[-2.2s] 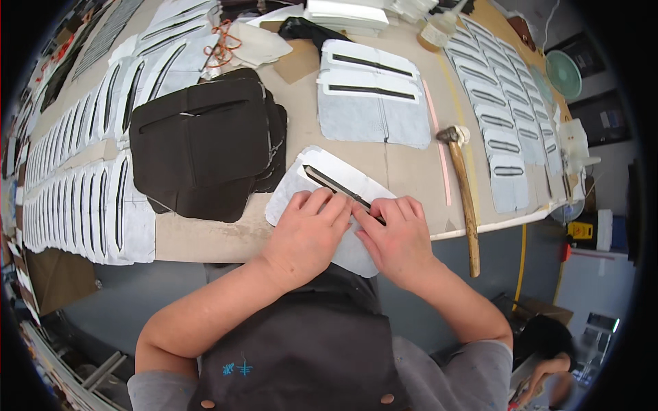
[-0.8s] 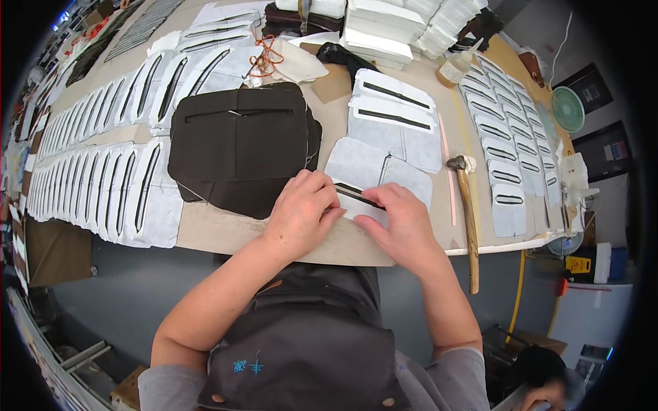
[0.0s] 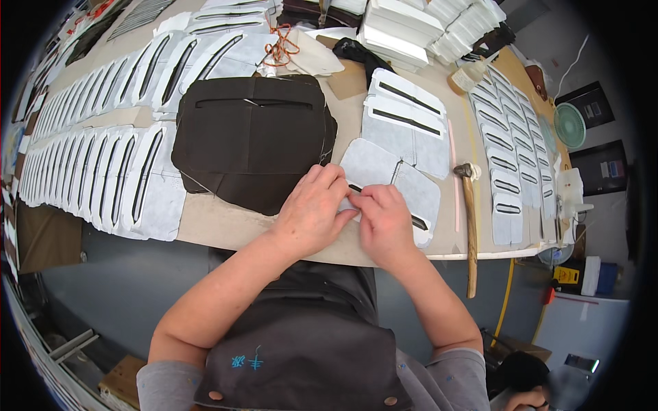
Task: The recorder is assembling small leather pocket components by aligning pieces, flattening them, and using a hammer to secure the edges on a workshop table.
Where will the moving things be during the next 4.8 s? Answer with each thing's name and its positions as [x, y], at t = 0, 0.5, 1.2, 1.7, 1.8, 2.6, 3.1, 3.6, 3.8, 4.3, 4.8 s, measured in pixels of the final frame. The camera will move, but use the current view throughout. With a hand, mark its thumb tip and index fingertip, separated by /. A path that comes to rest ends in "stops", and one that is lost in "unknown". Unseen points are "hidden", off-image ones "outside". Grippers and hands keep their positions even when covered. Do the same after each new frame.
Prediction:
left hand: [350, 212]/[347, 193] [360, 213]/[365, 197] [357, 213]/[360, 204] [369, 220]/[375, 208] [370, 219]/[375, 210] [369, 221]/[377, 212] [367, 228]/[382, 216] [363, 226]/[384, 215] [377, 234]/[400, 225] [376, 238]/[395, 231] [369, 232]/[381, 222]
right hand: [362, 210]/[353, 197] [378, 213]/[375, 203] [387, 217]/[380, 205] [384, 218]/[386, 211] [386, 219]/[388, 213] [389, 226]/[386, 218] [401, 232]/[394, 221] [415, 243]/[411, 229] [409, 243]/[410, 226] [412, 235]/[421, 210] [406, 238]/[404, 217]

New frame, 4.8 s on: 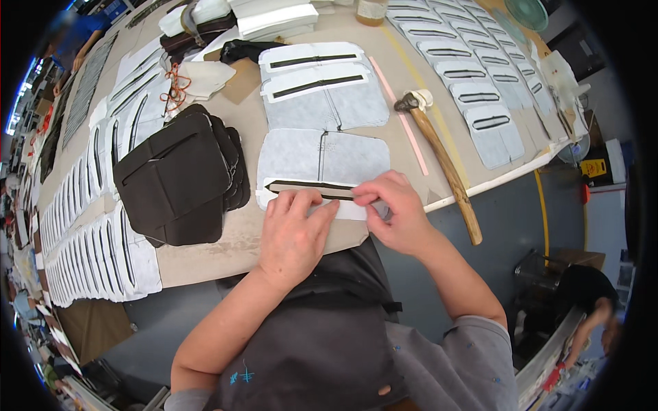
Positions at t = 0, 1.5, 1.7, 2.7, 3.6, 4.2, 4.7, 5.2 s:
wooden-handled hammer: [446, 161] [446, 161] [446, 161] [446, 161] [446, 161] [439, 141] [388, 219] [389, 205]
left hand: [327, 217]/[334, 203] [309, 226]/[327, 201] [314, 227]/[328, 202] [294, 216]/[287, 201] [291, 213]/[286, 204] [317, 215]/[320, 203] [319, 217]/[318, 209] [324, 215]/[317, 205]
right hand: [375, 207]/[357, 187] [349, 216]/[338, 187] [353, 214]/[335, 195] [312, 204]/[298, 186] [347, 191]/[342, 164] [445, 155]/[442, 154] [394, 227]/[403, 229] [391, 209]/[409, 217]

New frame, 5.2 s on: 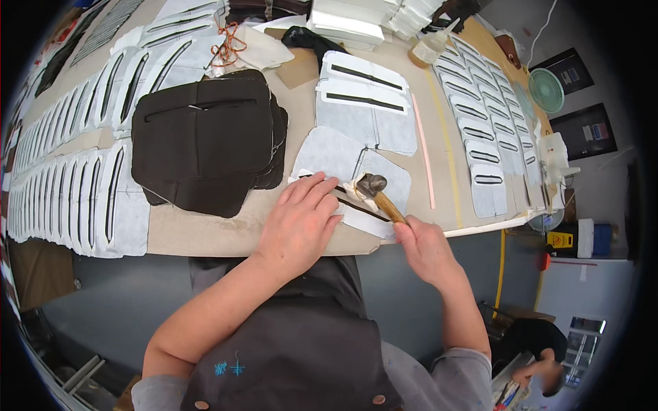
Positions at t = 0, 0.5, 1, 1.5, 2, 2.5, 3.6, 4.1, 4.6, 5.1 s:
slotted leather panel with white backing: [349, 180] [350, 178] [355, 183] [349, 208] [268, 206] [252, 189] [252, 202] [273, 240] [274, 244] [295, 237]
wooden-handled hammer: [399, 220] [429, 192] [454, 197] stops
left hand: [336, 216]/[333, 205] [329, 216]/[329, 199] [336, 222]/[340, 197] [341, 260]/[351, 232] [207, 177]/[214, 181] [193, 157]/[208, 169] [226, 164]/[229, 154] [252, 196]/[261, 188] [246, 194]/[251, 196] [242, 191]/[259, 190]
right hand: [396, 224]/[407, 235] [423, 199]/[427, 210] [367, 236]/[373, 212] [379, 251]/[388, 236] [337, 168]/[334, 150] [342, 162]/[342, 141] [313, 176]/[317, 160] [300, 206]/[301, 196] [317, 216]/[318, 202] [345, 212]/[347, 196]

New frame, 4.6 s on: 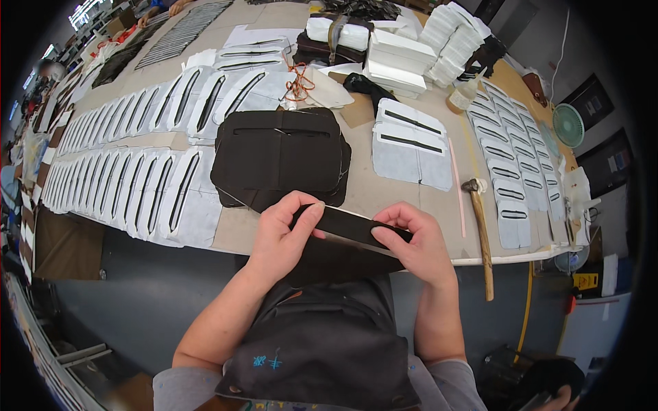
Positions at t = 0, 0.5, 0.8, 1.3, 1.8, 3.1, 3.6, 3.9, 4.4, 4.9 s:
slotted leather panel with white backing: [342, 247] [355, 246] [356, 240] [357, 233] [282, 149] stops
slotted leather panel with white backing: [411, 156] [411, 156] [411, 156] [411, 156] [411, 156] [415, 154] [441, 138] [399, 216] [386, 216] [432, 191]
left hand: [320, 207]/[323, 210] [314, 206]/[326, 209] [317, 223]/[321, 202] [316, 215]/[319, 200] [273, 164]/[271, 146] [372, 249]/[378, 244] [358, 248]/[364, 242] [361, 210]/[358, 187] [359, 215]/[359, 195] [367, 186]/[378, 193]
right hand: [373, 233]/[375, 223] [394, 235]/[396, 222] [400, 214]/[399, 205] [405, 226]/[407, 202] [414, 188]/[422, 163] [418, 185]/[414, 175] [461, 156]/[460, 152] [421, 210]/[421, 207] [426, 218]/[416, 205] [469, 214]/[467, 202]

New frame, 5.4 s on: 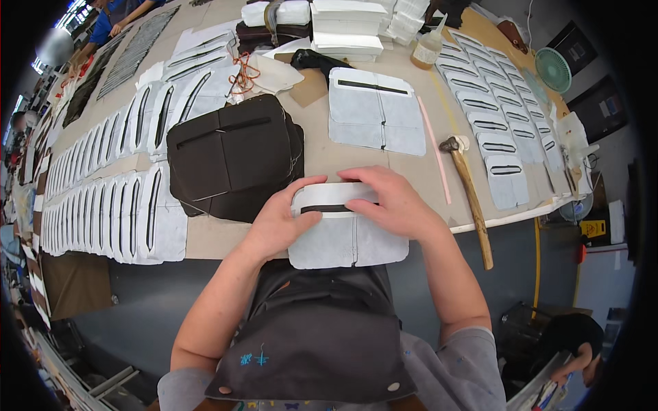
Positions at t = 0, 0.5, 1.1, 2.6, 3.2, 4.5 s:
slotted leather panel with white backing: [349, 224] [345, 214] [348, 199] [341, 202] [342, 202] [361, 214]
left hand: [319, 219]/[325, 181] [351, 240]/[356, 221] [377, 232]/[378, 221] [362, 227]/[367, 202] [362, 228]/[370, 202] [392, 207]/[389, 203]
right hand: [355, 197]/[350, 179] [362, 174]/[354, 164] [363, 161]/[364, 145] [394, 213]/[391, 215] [405, 211]/[402, 215] [402, 220]/[394, 192]

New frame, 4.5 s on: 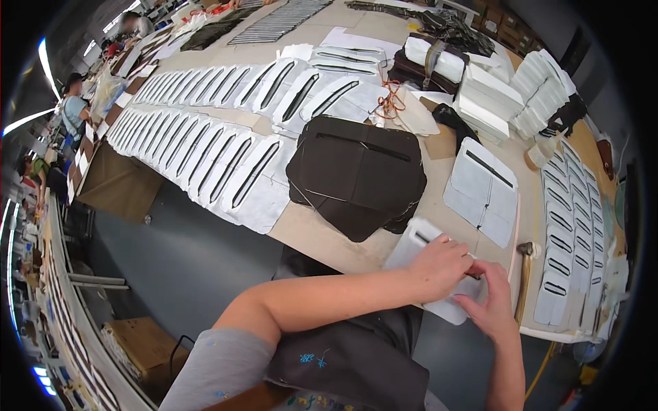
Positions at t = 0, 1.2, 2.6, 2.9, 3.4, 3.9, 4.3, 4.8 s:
left hand: [461, 278]/[460, 273] [395, 273]/[404, 278] [392, 251]/[396, 258] [384, 264]/[390, 264] [406, 268]/[419, 248] [407, 262]/[415, 246] [408, 263]/[413, 248] [403, 265]/[409, 253]
right hand: [465, 293]/[473, 267] [441, 286]/[444, 280] [427, 268]/[433, 264] [429, 268]/[432, 264] [435, 265]/[443, 262] [425, 266]/[428, 259] [426, 264]/[423, 256] [431, 269]/[430, 259]

